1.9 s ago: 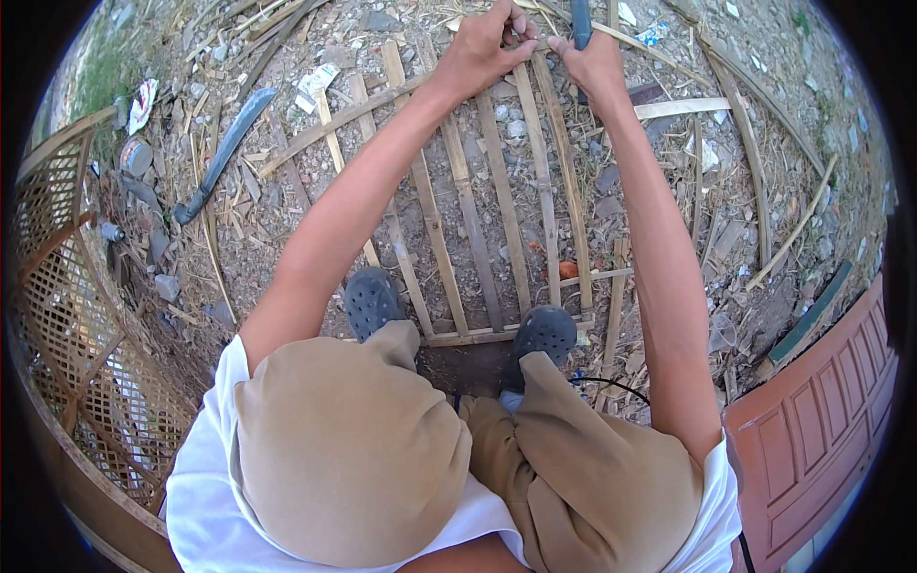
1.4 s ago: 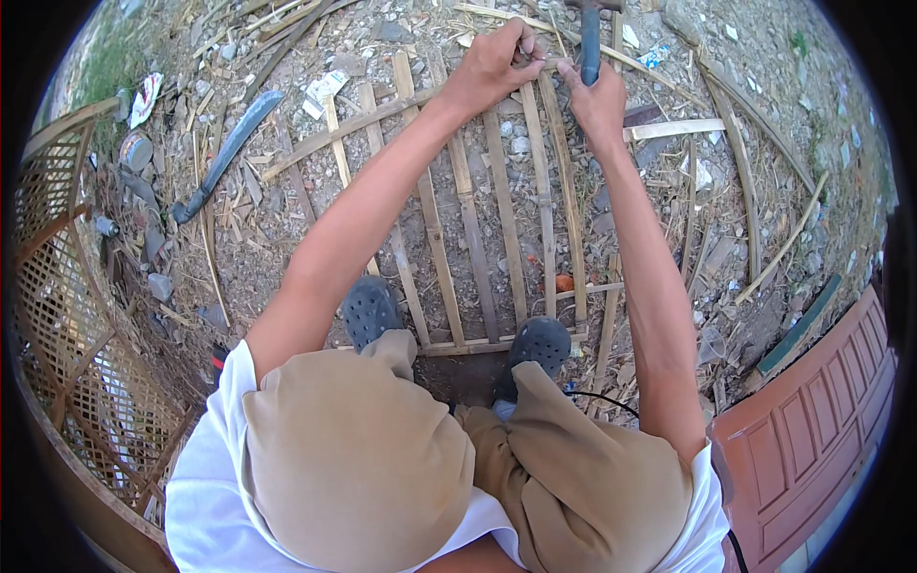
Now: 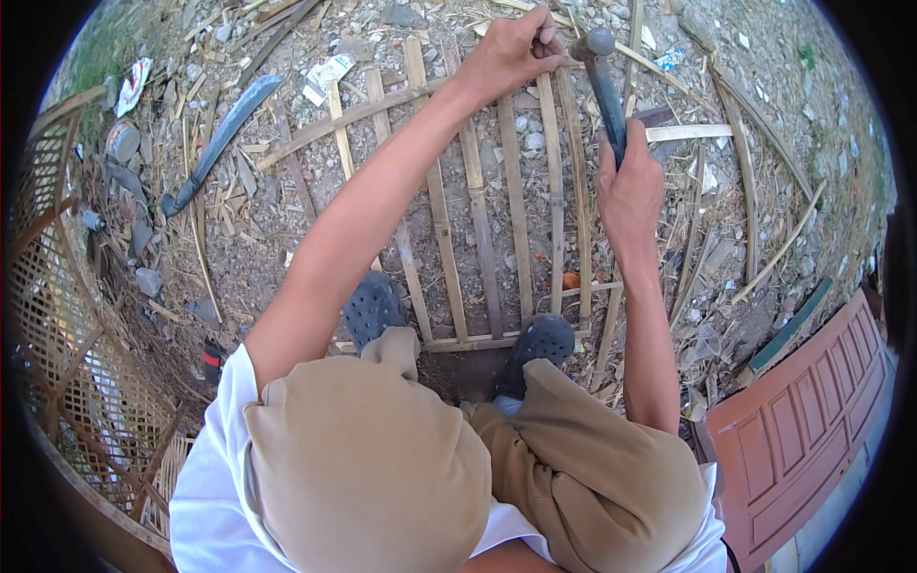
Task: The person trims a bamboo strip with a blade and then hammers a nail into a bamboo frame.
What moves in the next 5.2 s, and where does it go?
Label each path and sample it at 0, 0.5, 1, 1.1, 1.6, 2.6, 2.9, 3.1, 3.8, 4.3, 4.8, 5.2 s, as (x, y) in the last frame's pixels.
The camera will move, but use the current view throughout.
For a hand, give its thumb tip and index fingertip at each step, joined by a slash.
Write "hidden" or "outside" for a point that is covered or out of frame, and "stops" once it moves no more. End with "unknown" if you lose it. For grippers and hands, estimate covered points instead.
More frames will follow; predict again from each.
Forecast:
claw hammer with blue-grey handle: (606, 95) (594, 95) (605, 96) (598, 92) (601, 92) (632, 106) (629, 124) (626, 136) (632, 150) (628, 146) (634, 144) (639, 139)
left hand: (564, 53)/(544, 42) (561, 55)/(541, 43) (564, 55)/(539, 46) (565, 55)/(539, 46) (567, 54)/(539, 43) (544, 53)/(551, 40) (527, 25)/(526, 17) (524, 19)/(514, 16) (515, 25)/(507, 23) (508, 18)/(507, 28) (467, 16)/(458, 26) (190, 219)/(200, 220)
right hand: (606, 138)/(623, 139) (597, 138)/(615, 137) (602, 142)/(621, 136) (602, 142)/(621, 136) (608, 142)/(627, 134) (621, 143)/(633, 150) (610, 147)/(616, 165) (605, 155)/(604, 174) (607, 156)/(608, 171) (602, 154)/(602, 171) (608, 148)/(611, 160) (608, 142)/(612, 154)

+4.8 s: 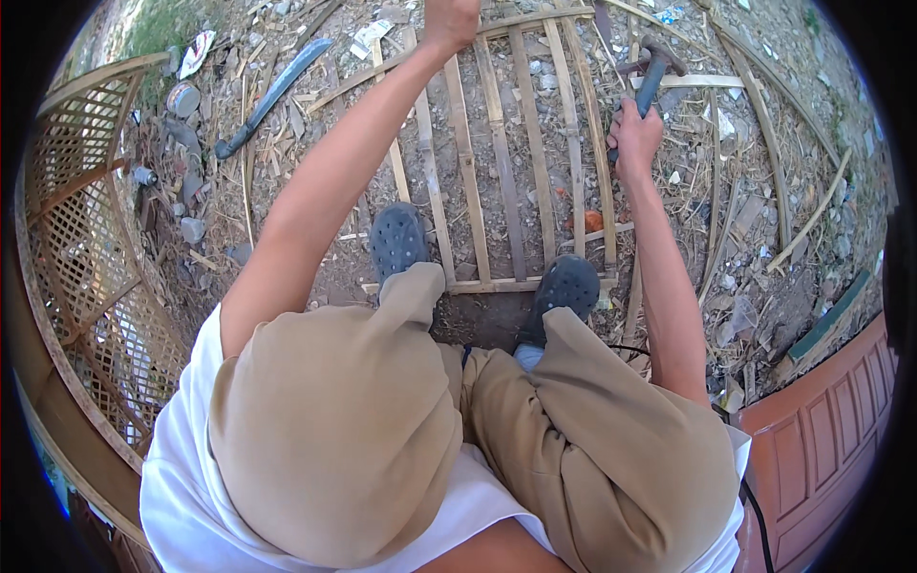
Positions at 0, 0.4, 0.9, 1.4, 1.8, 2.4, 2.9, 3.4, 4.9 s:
claw hammer with blue-grey handle: (646, 93) (653, 89) (658, 96) (652, 92) (642, 88) (638, 93) (653, 104) (662, 101) (666, 106)
left hand: outside (240, 157)/(249, 158) (290, 221)/(288, 219) (292, 209)/(287, 212) (276, 211)/(270, 213) (421, 30)/(413, 26) (549, 23)/(541, 15) (544, 23)/(538, 16) (558, 12)/(559, 7)
right hand: (623, 98)/(627, 110) (623, 94)/(627, 105) (634, 95)/(635, 101) (625, 96)/(630, 105) (619, 96)/(622, 106) (619, 105)/(620, 111) (644, 125)/(651, 131) (662, 69)/(674, 60) (577, 29)/(585, 19)

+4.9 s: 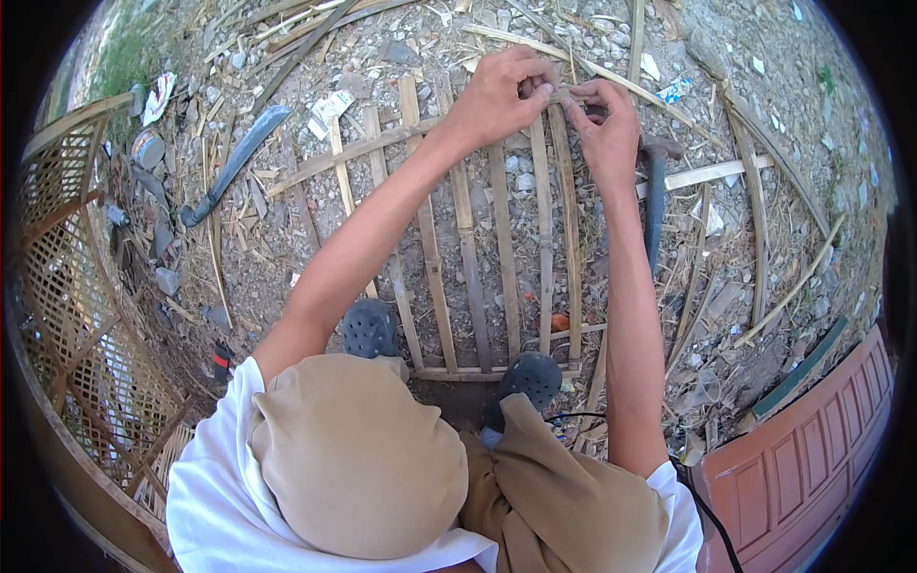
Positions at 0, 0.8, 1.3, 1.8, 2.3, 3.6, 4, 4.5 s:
claw hammer with blue-grey handle: (655, 198) (655, 198) (655, 198) (655, 198) (655, 198) (655, 198) (645, 179) (665, 184)
left hand: (546, 89)/(547, 82) (551, 88)/(562, 81) (549, 89)/(555, 80) (552, 94)/(549, 73) (554, 98)/(539, 75) (542, 90)/(520, 73) (546, 94)/(524, 81) (553, 99)/(528, 87)
right hand: (565, 103)/(575, 91) (563, 103)/(575, 92) (562, 103)/(575, 92) (562, 102)/(574, 91) (563, 101)/(574, 91) (554, 96)/(567, 89) (635, 170)/(653, 160) (639, 219)/(638, 237)

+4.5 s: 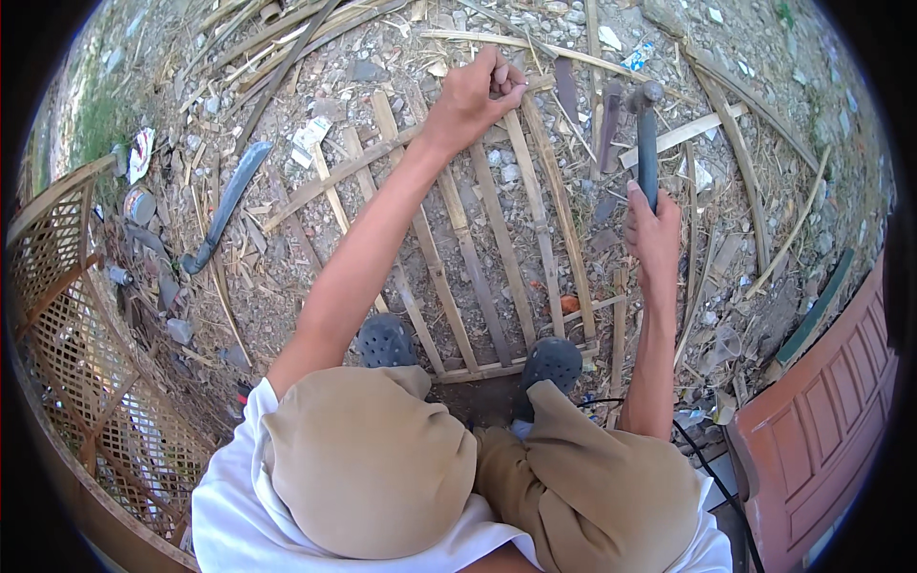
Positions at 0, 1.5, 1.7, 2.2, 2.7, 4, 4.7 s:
claw hammer with blue-grey handle: (648, 150) (586, 125) (568, 126) (564, 126) (571, 126) (570, 125) (580, 117)
right hand: (628, 189)/(630, 206) (578, 168)/(585, 187) (571, 166)/(580, 179) (571, 170)/(584, 186) (571, 169)/(583, 182) (574, 164)/(591, 179) (569, 165)/(583, 182)

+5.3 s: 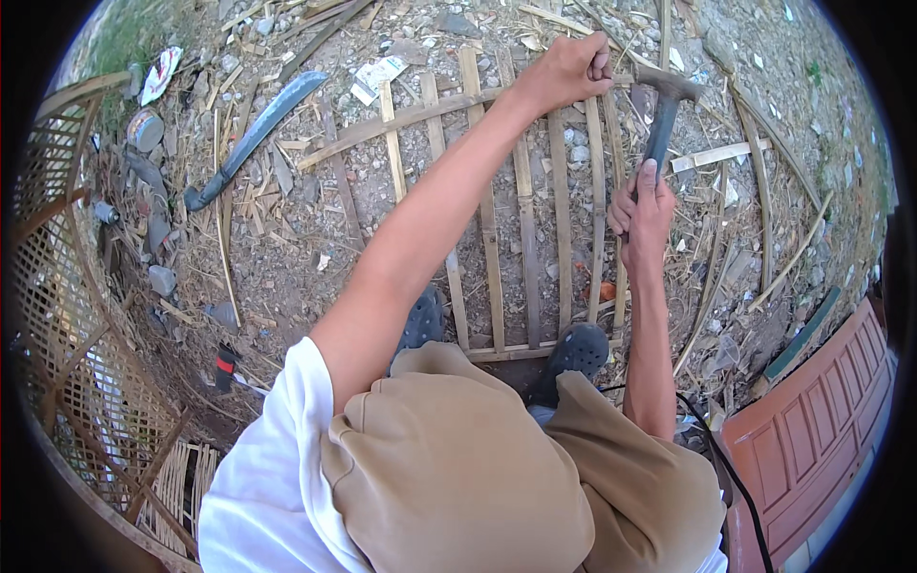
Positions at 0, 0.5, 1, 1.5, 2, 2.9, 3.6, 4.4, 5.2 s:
claw hammer with blue-grey handle: (661, 133) (736, 214) (645, 124) (667, 126) (657, 127) (648, 124) (655, 134) (709, 180) (636, 143)
right hand: (650, 165)/(632, 193) (695, 200)/(695, 172) (645, 146)/(643, 167) (654, 147)/(656, 166) (645, 148)/(653, 163) (647, 149)/(655, 165) (646, 155)/(651, 177) (710, 199)/(690, 236) (637, 166)/(636, 187)

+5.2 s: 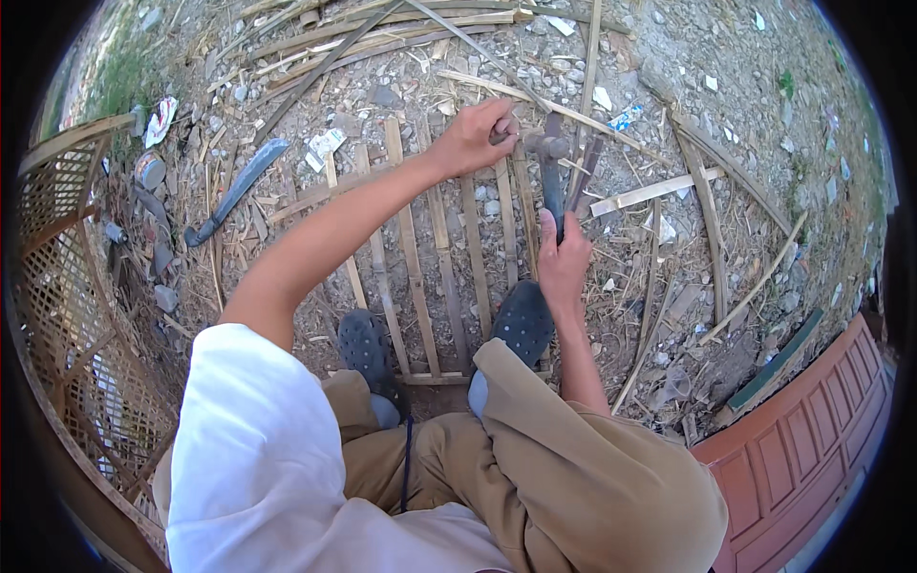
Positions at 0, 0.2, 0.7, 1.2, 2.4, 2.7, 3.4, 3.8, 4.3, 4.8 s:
claw hammer with blue-grey handle: (552, 189) (554, 177) (543, 167) (550, 170) (563, 166) (551, 167) (558, 172) (561, 165) (560, 179) (555, 181)
left hand: (515, 137)/(498, 128) (514, 131)/(494, 124) (518, 130)/(497, 118) (524, 131)/(500, 119) (526, 124)/(518, 107) (525, 125)/(520, 107) (515, 127)/(502, 116) (511, 129)/(496, 117) (511, 139)/(500, 130) (515, 135)/(507, 122)
right hand: (549, 213)/(555, 231) (549, 202)/(559, 217) (543, 195)/(557, 208) (549, 198)/(564, 210) (552, 191)/(572, 201) (548, 195)/(570, 205) (554, 193)/(564, 205) (558, 187)/(565, 200) (554, 203)/(566, 219) (550, 207)/(565, 218)

